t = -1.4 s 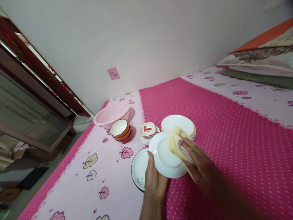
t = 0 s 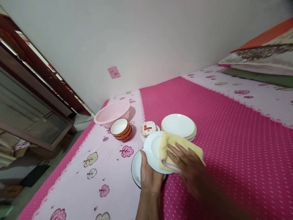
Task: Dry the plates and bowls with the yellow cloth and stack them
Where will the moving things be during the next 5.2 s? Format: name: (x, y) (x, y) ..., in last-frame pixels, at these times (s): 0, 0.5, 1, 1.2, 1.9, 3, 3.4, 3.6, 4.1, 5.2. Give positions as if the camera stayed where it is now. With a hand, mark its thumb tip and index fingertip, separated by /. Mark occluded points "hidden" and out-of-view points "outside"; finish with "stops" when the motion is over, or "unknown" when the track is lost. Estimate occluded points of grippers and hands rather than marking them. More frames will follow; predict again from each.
yellow cloth with purple trim: (179, 152) (175, 161) (184, 153) (188, 149) (174, 165) (183, 149) (178, 154) (175, 161) (180, 155) (175, 156)
white floral plate with dark rim: (163, 152) (171, 152) (180, 164) (179, 161) (170, 152) (167, 154) (161, 152) (164, 154) (179, 164) (158, 151)
left hand: (143, 149)/(158, 141) (150, 152)/(160, 147) (160, 151)/(171, 143) (157, 149)/(171, 143) (147, 148)/(163, 143) (145, 149)/(157, 141) (140, 151)/(154, 141) (142, 150)/(160, 144) (158, 150)/(170, 143) (139, 151)/(150, 141)
right hand: (178, 166)/(166, 152) (167, 178)/(156, 165) (175, 168)/(165, 152) (180, 163)/(170, 147) (167, 184)/(157, 171) (185, 156)/(179, 141) (179, 170)/(165, 157) (178, 178)/(159, 166) (176, 173)/(163, 156) (177, 169)/(161, 158)

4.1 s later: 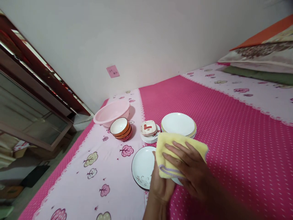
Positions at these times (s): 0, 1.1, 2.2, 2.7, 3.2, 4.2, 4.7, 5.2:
yellow cloth with purple trim: (180, 153) (175, 155) (205, 145) (207, 172) (205, 151) (193, 162) (182, 156) (192, 161)
white floral plate with dark rim: (179, 163) (158, 150) (180, 159) (180, 160) (186, 148) (180, 158) (178, 159) (185, 165)
left hand: (158, 149)/(170, 142) (139, 150)/(150, 140) (157, 149)/(168, 144) (156, 148)/(166, 143) (162, 149)/(163, 141) (160, 150)/(172, 143) (157, 148)/(171, 143) (163, 151)/(177, 146)
right hand: (176, 172)/(163, 155) (177, 168)/(162, 157) (199, 137)/(193, 139) (191, 149)/(181, 143) (191, 153)/(197, 149) (198, 158)/(196, 155) (187, 167)/(179, 163) (178, 166)/(166, 151)

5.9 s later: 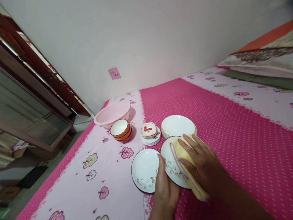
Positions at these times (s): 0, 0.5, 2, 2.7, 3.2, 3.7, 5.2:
yellow cloth with purple trim: (189, 161) (179, 172) (190, 164) (185, 159) (187, 154) (184, 165) (196, 178)
white floral plate with dark rim: (182, 163) (174, 156) (172, 156) (167, 155) (179, 160) (167, 154) (169, 150)
left hand: (161, 153)/(174, 147) (151, 153)/(172, 149) (154, 152)/(166, 145) (150, 151)/(162, 145) (159, 153)/(170, 146) (154, 151)/(169, 148) (159, 151)/(166, 145)
right hand: (182, 156)/(179, 141) (170, 178)/(162, 158) (186, 153)/(185, 145) (188, 177)/(168, 154) (178, 166)/(168, 150) (189, 180)/(175, 180) (184, 152)/(184, 161)

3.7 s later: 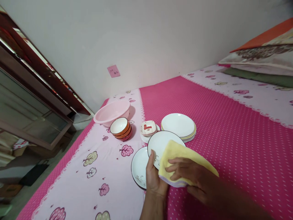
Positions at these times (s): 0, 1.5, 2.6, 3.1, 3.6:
yellow cloth with purple trim: (184, 163) (196, 175) stops
white floral plate with dark rim: (167, 152) (169, 148) (182, 132) (182, 129) (179, 126)
left hand: (155, 149)/(169, 146) (159, 149)/(166, 143) (177, 156)/(185, 155) stops
right hand: (189, 177)/(176, 177) (184, 149)/(184, 158) (190, 137)/(190, 141) (188, 139)/(191, 138) (189, 140)/(193, 133)

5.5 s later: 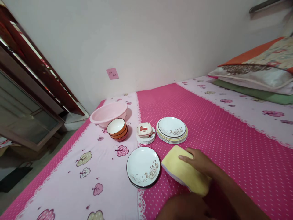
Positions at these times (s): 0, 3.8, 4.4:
yellow cloth with purple trim: (184, 169) (189, 193) (176, 177)
left hand: outside (105, 202)/(110, 195) (119, 170)/(121, 165)
right hand: (180, 156)/(183, 156) (180, 162)/(177, 158) (179, 160)/(179, 157)

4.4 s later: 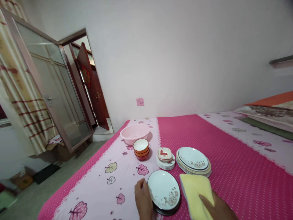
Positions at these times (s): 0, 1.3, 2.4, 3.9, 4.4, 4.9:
yellow cloth with purple trim: (197, 196) (199, 184) (199, 184) (198, 185) (204, 177) (212, 166)
white floral plate with dark rim: (164, 189) (162, 189) (182, 194) (169, 178) stops
left hand: (143, 182)/(143, 180) (148, 178)/(148, 174) (166, 174)/(167, 173) (152, 173)/(160, 168) (153, 173)/(162, 168) (150, 173)/(160, 167)
right hand: (202, 194)/(203, 194) (203, 189)/(203, 179) (199, 192)/(195, 184) (211, 207)/(198, 190) unknown

